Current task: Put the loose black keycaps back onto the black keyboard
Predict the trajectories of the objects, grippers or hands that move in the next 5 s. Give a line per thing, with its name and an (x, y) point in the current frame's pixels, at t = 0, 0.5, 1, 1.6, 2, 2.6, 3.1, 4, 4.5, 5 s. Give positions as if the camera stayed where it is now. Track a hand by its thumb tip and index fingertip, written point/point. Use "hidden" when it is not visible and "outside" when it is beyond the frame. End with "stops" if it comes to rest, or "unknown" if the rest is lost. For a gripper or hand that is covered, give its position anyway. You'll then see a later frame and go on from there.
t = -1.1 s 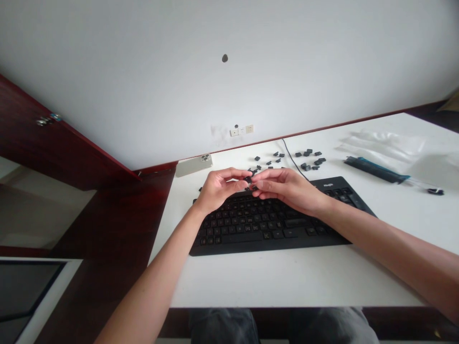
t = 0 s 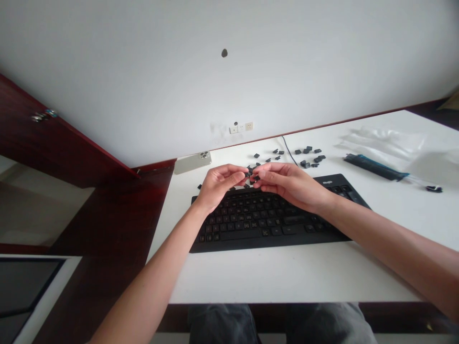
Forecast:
right hand: (259, 173)/(255, 175) (260, 183)/(257, 172) (264, 182)/(265, 177) (263, 179)/(261, 176) (263, 182)/(257, 166) (264, 179)/(259, 168) (264, 177)/(261, 170) (265, 173)/(259, 172) (266, 175)/(261, 173) (265, 181)/(260, 171)

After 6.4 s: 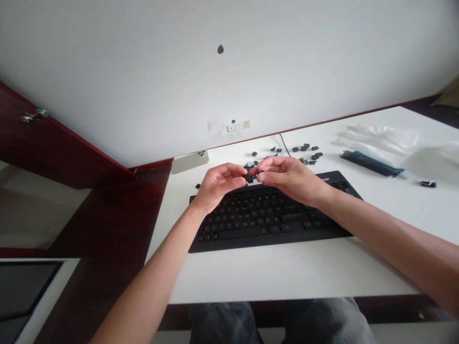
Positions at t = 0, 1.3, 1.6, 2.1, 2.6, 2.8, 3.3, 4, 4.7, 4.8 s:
black keycap: (248, 178) (246, 174) (247, 175) (246, 178) (249, 180) (249, 181) (246, 177) (225, 181) hidden hidden
black keycap: (257, 175) (254, 174) (254, 174) (255, 175) (255, 178) (256, 180) (255, 177) (250, 186) (212, 231) (214, 230)
left hand: (247, 182)/(244, 175) (246, 178)/(244, 171) (246, 177)/(245, 173) (245, 176)/(244, 175) (247, 181)/(245, 181) (248, 184)/(246, 181) (246, 180)/(244, 176) (235, 184)/(237, 181) (186, 160)/(186, 168) (188, 159)/(188, 168)
right hand: (260, 177)/(259, 171) (256, 179)/(256, 173) (259, 173)/(255, 171) (261, 172)/(259, 173) (261, 176)/(256, 175) (260, 179)/(256, 177) (259, 179)/(256, 172) (254, 191)/(245, 182) (216, 234)/(204, 233) (217, 236)/(204, 235)

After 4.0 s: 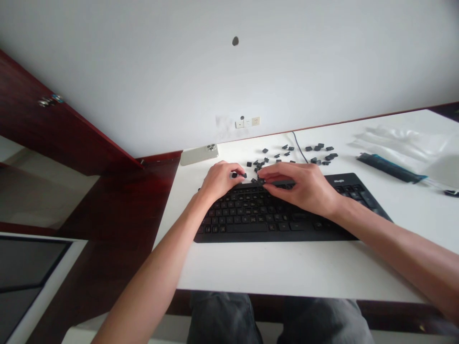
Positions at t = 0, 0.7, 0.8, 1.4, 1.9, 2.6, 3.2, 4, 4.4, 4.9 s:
black keycap: (261, 182) (219, 223) (221, 223) (222, 230) stops
left hand: (244, 179)/(246, 176) (196, 152)/(196, 160) (198, 151)/(198, 159) (205, 148)/(202, 158) (205, 147)/(202, 159) (204, 147)/(202, 158) (205, 148)/(202, 159) (203, 150)/(203, 158) stops
right hand: (266, 187)/(257, 177) (225, 226)/(213, 224) (225, 228)/(213, 225) (223, 232)/(217, 236) (221, 233)/(215, 238) (225, 237)/(215, 239) (244, 201)/(231, 200) (291, 136)/(286, 140) (298, 152)/(293, 154) (295, 165)/(290, 165)

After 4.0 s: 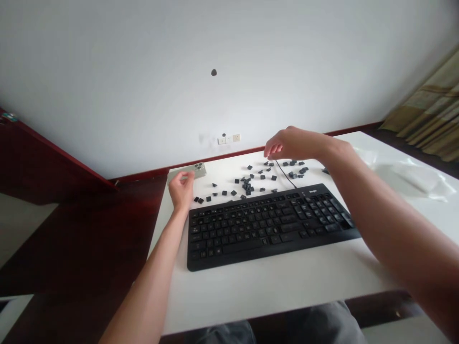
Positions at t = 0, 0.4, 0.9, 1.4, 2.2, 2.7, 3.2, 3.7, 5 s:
right hand: (270, 157)/(266, 160) (277, 169)/(273, 171) (276, 180)/(272, 180) (275, 187)/(276, 184) (274, 178)/(269, 178) (273, 180)/(271, 179) (279, 176)/(276, 174) (278, 179)/(275, 179) (267, 191)/(264, 190)

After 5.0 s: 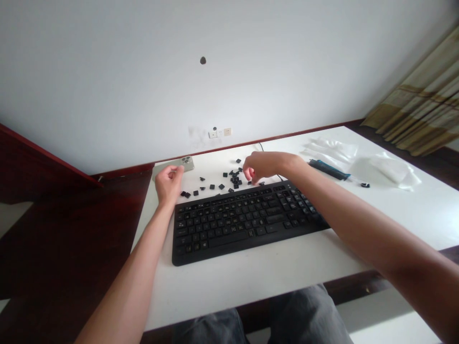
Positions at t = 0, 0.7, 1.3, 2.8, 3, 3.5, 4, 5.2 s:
black keycap: hidden hidden hidden (192, 166) (193, 179) (193, 206) (193, 208) hidden
left hand: (183, 166)/(181, 174) (183, 166)/(182, 174) (184, 166)/(182, 175) (191, 166)/(196, 172) (184, 164)/(188, 172) (177, 164)/(182, 173) (178, 165)/(181, 173) (168, 162)/(173, 170)
right hand: (255, 184)/(252, 183) (238, 179)/(235, 184) (231, 187)/(229, 193) (194, 166)/(191, 166) (196, 179)/(187, 177) (197, 206)/(191, 207) (197, 205)/(196, 211) (181, 196)/(182, 194)

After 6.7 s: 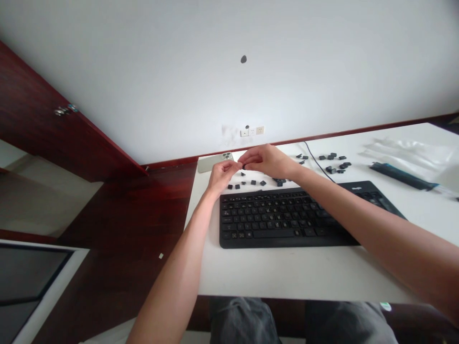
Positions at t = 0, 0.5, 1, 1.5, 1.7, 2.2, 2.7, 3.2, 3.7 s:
black keycap: (242, 165) (241, 166) (239, 160) (240, 160) (246, 164) (258, 172) (266, 172) stops
left hand: (242, 163)/(241, 169) (242, 159)/(237, 177) (237, 156)/(235, 169) (235, 155)/(240, 163) (218, 150)/(224, 157) (221, 156)/(224, 160) (239, 171)/(242, 168) (243, 175)/(243, 174) (241, 177)/(240, 172)
right hand: (247, 168)/(239, 164) (246, 166)/(235, 159) (244, 163)/(233, 157) (246, 161)/(235, 160) (251, 165)/(239, 162) (265, 172)/(254, 173) (271, 157)/(262, 159) (275, 162)/(269, 163) (280, 168)/(276, 166)

